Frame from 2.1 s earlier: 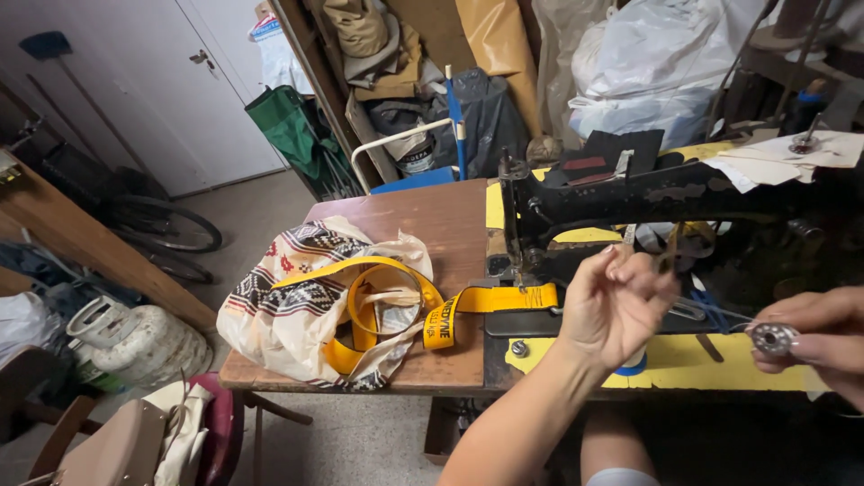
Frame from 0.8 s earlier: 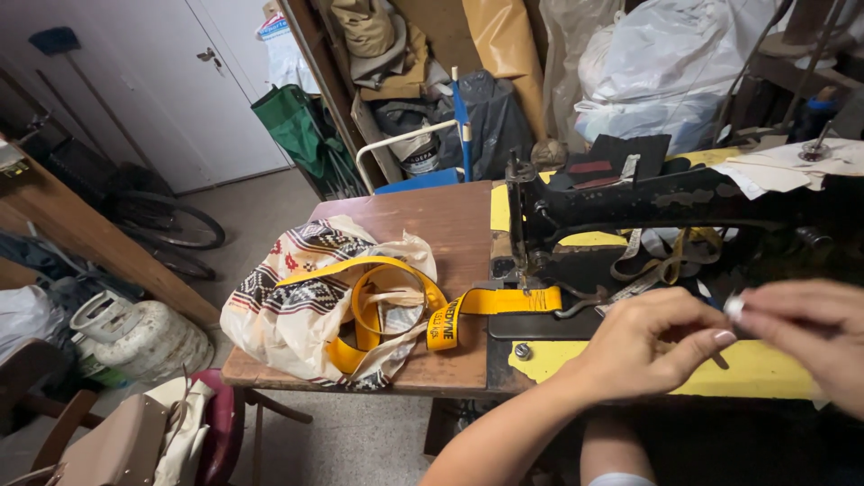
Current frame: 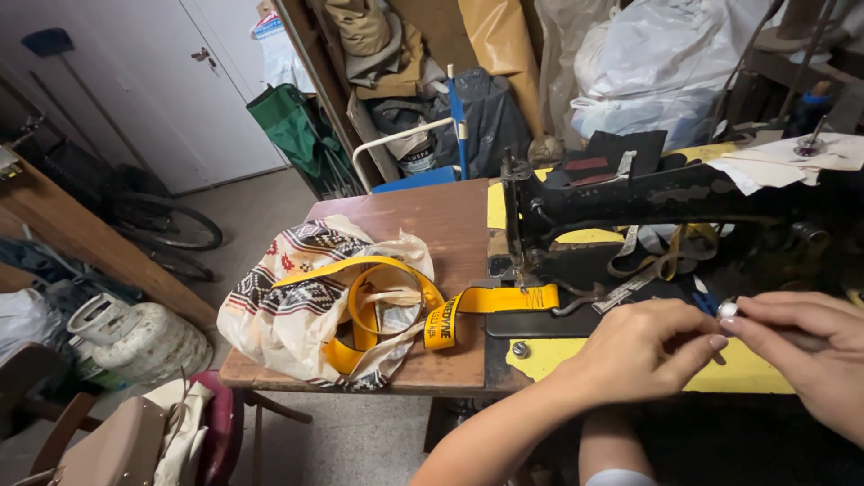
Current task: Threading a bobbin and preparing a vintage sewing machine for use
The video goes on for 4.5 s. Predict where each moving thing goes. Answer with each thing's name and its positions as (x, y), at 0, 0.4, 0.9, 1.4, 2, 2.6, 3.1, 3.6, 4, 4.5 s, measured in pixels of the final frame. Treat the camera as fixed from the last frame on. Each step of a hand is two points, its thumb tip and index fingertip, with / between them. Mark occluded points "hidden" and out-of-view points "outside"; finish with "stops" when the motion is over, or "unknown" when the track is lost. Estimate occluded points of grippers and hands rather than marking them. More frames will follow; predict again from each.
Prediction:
small metal bobbin with white thread: (728, 311) (720, 323) (735, 364) (697, 343) (703, 367) (721, 349) (724, 347) (703, 362) (709, 359) (706, 369)
left hand: (717, 346)/(721, 338) (710, 347)/(722, 340) (674, 301)/(668, 311) (688, 315)/(682, 318) (703, 337)/(701, 338) (706, 329)/(709, 332) (715, 330)/(721, 333) (701, 323)/(700, 323) stops
right hand: (735, 323)/(742, 301) (733, 329)/(732, 310) (748, 394)/(741, 353) (704, 356)/(703, 341) (715, 380)/(705, 359) (737, 368)/(724, 346) (743, 366)/(730, 342) (715, 374)/(709, 350) (720, 368)/(714, 351) (718, 379)/(706, 358)

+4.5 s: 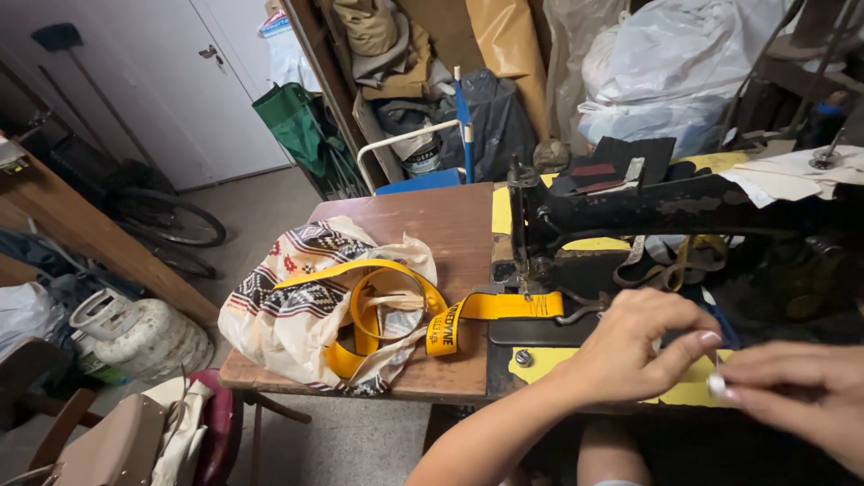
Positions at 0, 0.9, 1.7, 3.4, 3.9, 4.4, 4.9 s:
small metal bobbin with white thread: (717, 385) (752, 341) (769, 390) (575, 280) (585, 243) (599, 322) (614, 370)
left hand: (713, 338)/(715, 342) (744, 378)/(742, 376) (682, 292)/(665, 313) (575, 290)/(590, 273) (581, 254)/(603, 234) (591, 323)/(622, 320) (609, 380)/(624, 389)
right hand: (729, 396)/(716, 374) (763, 360)/(761, 335) (791, 409)/(783, 375) unknown

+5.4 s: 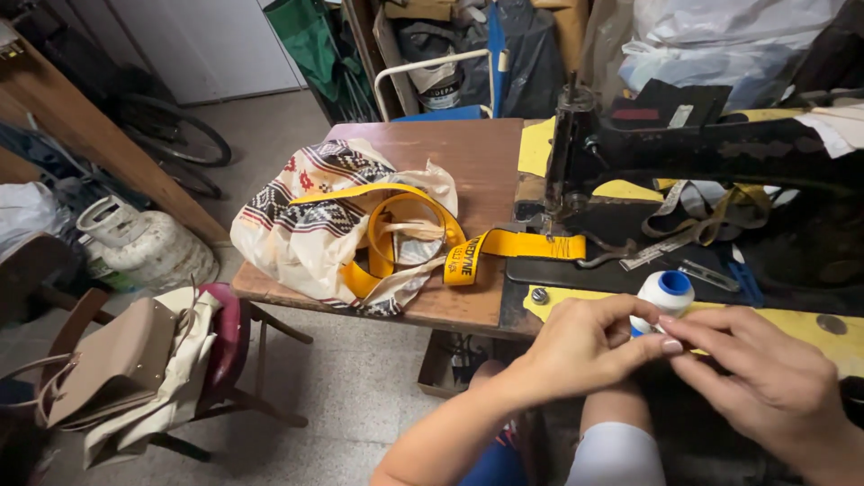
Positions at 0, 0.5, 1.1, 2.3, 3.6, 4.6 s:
small metal bobbin with white thread: (663, 325) (673, 328) (688, 323) (700, 322) (721, 307) (727, 370)
left hand: (669, 343)/(668, 327) (676, 343)/(668, 325) (676, 337)/(686, 321) (689, 332)/(684, 318) (689, 344)/(702, 337) (708, 348)/(708, 350)
right hand: (674, 354)/(669, 321) (678, 339)/(684, 319) (685, 347)/(714, 319) (703, 333)/(715, 318) (728, 325)/(729, 305) (738, 393)/(735, 356)

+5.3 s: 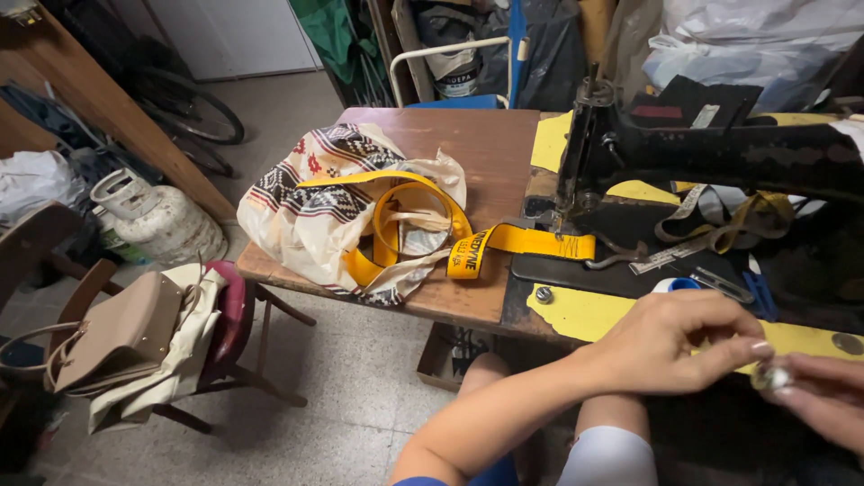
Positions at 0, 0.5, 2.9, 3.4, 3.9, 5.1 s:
small metal bobbin with white thread: (772, 377) (780, 337) hidden hidden hidden (821, 302)
left hand: (760, 350)/(757, 346) (789, 306)/(787, 301) (824, 254)/(828, 248) (845, 255)/(852, 253) (832, 254)/(828, 258) (823, 272)/(812, 280)
right hand: (782, 398)/(780, 354) (793, 354)/(784, 324) unknown

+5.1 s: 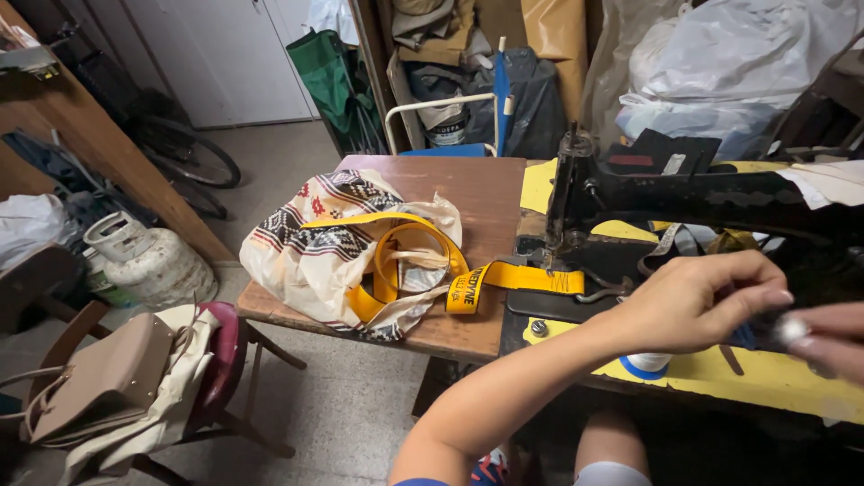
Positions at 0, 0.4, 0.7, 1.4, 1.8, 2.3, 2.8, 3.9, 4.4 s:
small metal bobbin with white thread: (791, 329) (783, 344) (802, 279) (829, 284) (846, 253) (844, 258) (766, 348) (759, 342) (759, 355)
left hand: (779, 295)/(773, 303) (787, 303)/(780, 310) (787, 311)/(791, 306) (765, 281)/(763, 287) (775, 344)/(768, 335) (784, 272)/(779, 245) (786, 306)/(785, 304) (771, 315)/(772, 311) (767, 312)/(765, 314)
right hand: (796, 339)/(784, 315) (793, 347)/(780, 325) (803, 319)/(792, 288) (849, 294)/(832, 274) outside/(850, 246) outside (790, 359)/(779, 332) (783, 357)/(773, 327) (779, 366)/(767, 337)

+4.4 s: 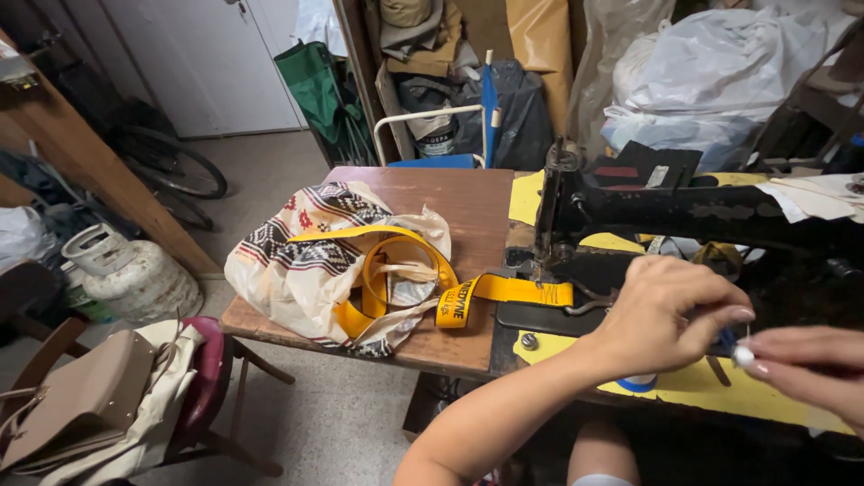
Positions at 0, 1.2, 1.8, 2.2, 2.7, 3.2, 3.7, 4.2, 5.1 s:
small metal bobbin with white thread: (743, 355) (770, 295) (749, 340) (734, 346) (743, 343) (732, 343) (740, 346) (777, 308) (734, 332)
left hand: (748, 313)/(746, 314) (761, 317)/(765, 314) (755, 306)/(760, 307) (753, 311)/(755, 309) (753, 307)/(759, 309) (758, 307)/(761, 300) (744, 308)/(750, 309) (748, 313)/(754, 309) (736, 324)/(738, 317)
right hand: (762, 366)/(750, 337) (782, 319)/(779, 299) (771, 360)/(761, 333) (754, 364)/(752, 342) (765, 358)/(760, 334) (755, 355)/(752, 338) (766, 362)/(747, 338) (784, 329)/(778, 303) (745, 342)/(747, 322)

